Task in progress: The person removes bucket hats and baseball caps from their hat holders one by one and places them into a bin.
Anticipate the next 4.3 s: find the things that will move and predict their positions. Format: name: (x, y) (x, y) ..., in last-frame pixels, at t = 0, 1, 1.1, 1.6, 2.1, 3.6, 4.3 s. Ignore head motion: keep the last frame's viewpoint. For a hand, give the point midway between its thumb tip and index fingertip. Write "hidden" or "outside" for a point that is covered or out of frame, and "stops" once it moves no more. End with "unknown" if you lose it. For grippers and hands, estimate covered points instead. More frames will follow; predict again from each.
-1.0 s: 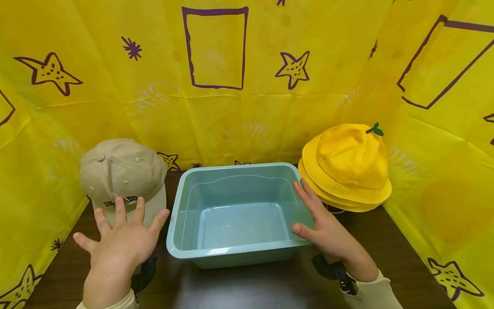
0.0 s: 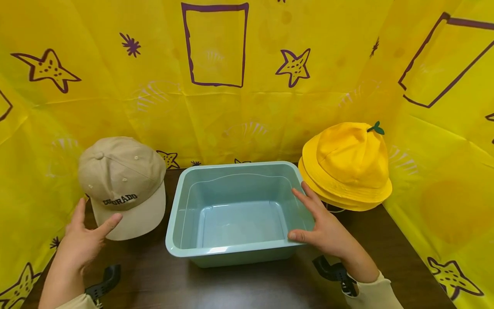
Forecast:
beige COLORADO baseball cap: (123, 184) (126, 182) (126, 182) (126, 182) (123, 185) (112, 181) (93, 173)
left hand: (93, 205) (100, 219) (100, 219) (104, 220) (96, 223) (72, 224) (53, 218)

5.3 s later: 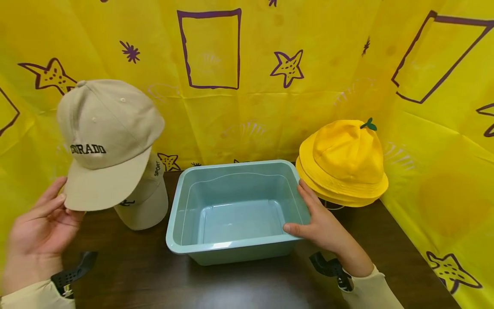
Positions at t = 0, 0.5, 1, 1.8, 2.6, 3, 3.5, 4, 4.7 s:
beige COLORADO baseball cap: (109, 142) (142, 144) (183, 160) (223, 185) (240, 200) (242, 204) (248, 207) (246, 210) (244, 219)
left hand: (56, 186) (84, 177) (115, 169) (167, 172) (193, 176) (199, 177) (210, 178) (212, 184) (207, 182)

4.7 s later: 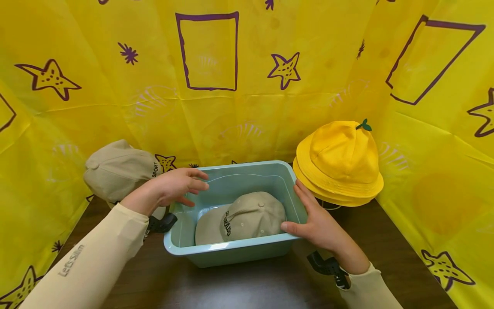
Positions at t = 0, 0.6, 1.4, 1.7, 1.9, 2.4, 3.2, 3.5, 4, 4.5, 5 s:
beige R SPORT baseball cap: (120, 171) (120, 171) (120, 171) (120, 171) (120, 171) (120, 171) (120, 171) (120, 171) (120, 171) (124, 184) (124, 187)
left hand: (205, 183) (200, 188) (157, 206) (133, 217) (118, 222) (105, 229) (103, 225) (107, 222) (108, 224) (109, 227) (103, 230)

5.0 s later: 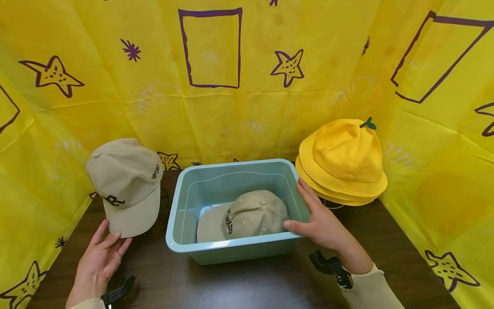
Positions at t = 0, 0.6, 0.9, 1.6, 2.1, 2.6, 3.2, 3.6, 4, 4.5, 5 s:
beige R SPORT baseball cap: (126, 185) (124, 185) (123, 184) (115, 173) (113, 164) (109, 157) (107, 143) (119, 142) (129, 141) (161, 153) (196, 170)
left hand: (106, 227) (95, 230) (90, 230) (73, 220) (72, 212) (69, 203) (63, 190) unknown

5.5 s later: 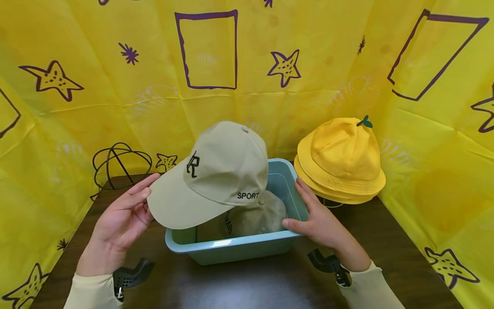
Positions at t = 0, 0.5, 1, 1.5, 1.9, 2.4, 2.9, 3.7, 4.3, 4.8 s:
beige R SPORT baseball cap: (215, 176) (231, 182) (237, 187) (243, 193) (243, 197) (243, 199) (242, 201) (248, 216) stops
left hand: (147, 183) (167, 183) (177, 183) (185, 182) (189, 184) (190, 185) (191, 184) (191, 185) (235, 201) (255, 217)

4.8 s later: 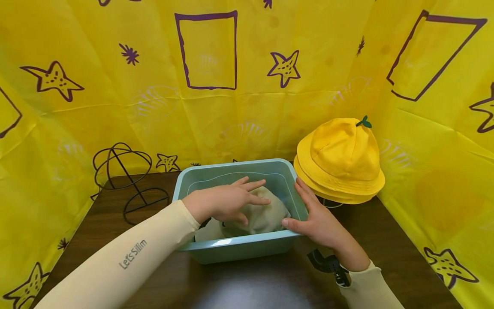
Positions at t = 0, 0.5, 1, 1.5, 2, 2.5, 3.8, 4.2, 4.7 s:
beige R SPORT baseball cap: (255, 215) (259, 215) (262, 212) (265, 212) (265, 211) (267, 211) (246, 214) stops
left hand: (255, 217) (259, 226) (262, 231) (262, 233) (264, 233) (266, 232) (255, 212) (240, 204) (213, 199)

